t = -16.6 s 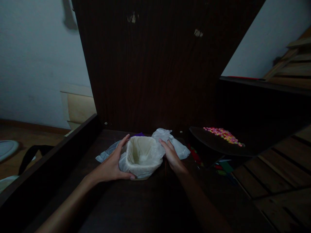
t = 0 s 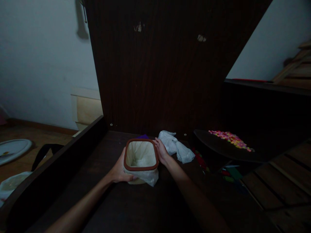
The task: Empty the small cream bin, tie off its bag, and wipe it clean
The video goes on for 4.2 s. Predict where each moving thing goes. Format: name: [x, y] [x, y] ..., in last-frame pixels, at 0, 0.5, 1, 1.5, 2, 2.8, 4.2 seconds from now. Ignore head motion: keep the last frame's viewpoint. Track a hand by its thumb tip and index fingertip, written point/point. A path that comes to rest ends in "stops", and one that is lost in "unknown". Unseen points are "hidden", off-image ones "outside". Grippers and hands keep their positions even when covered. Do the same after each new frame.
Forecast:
small cream bin: [141, 162] [121, 140] [120, 137] [119, 133] [121, 130] stops
white bin liner: [142, 173] [123, 145] [120, 141] [119, 136] [121, 133] stops
brown bin rim ring: [141, 154] [119, 134] [120, 131] [119, 126] [121, 124] stops
left hand: [137, 178]/[135, 145] [121, 151]/[112, 134] [120, 146]/[111, 128] [118, 140]/[113, 126] [119, 136]/[114, 125] [119, 139]/[111, 124] [144, 178]/[148, 163]

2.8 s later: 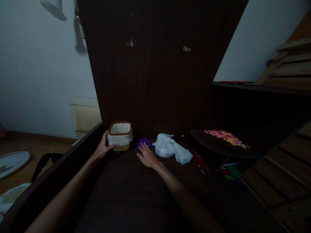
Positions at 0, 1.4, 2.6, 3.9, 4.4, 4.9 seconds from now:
left hand: [118, 144]/[110, 130] [143, 181]/[147, 166] stops
right hand: [137, 154]/[138, 146] [151, 180]/[149, 166] stops

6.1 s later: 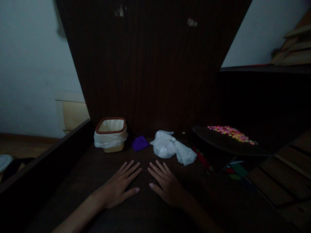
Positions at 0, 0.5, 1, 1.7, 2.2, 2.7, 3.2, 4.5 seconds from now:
tied white plastic bag: [172, 148] [172, 148] [172, 148] [172, 148] [168, 145] [167, 146] [166, 162] [162, 170]
right hand: [151, 185]/[147, 170] [151, 185]/[147, 170] [150, 185]/[147, 169] [171, 144]/[172, 147] [172, 142]/[170, 140] [172, 138]/[168, 136] [167, 143]/[160, 137] [162, 148]/[164, 147]

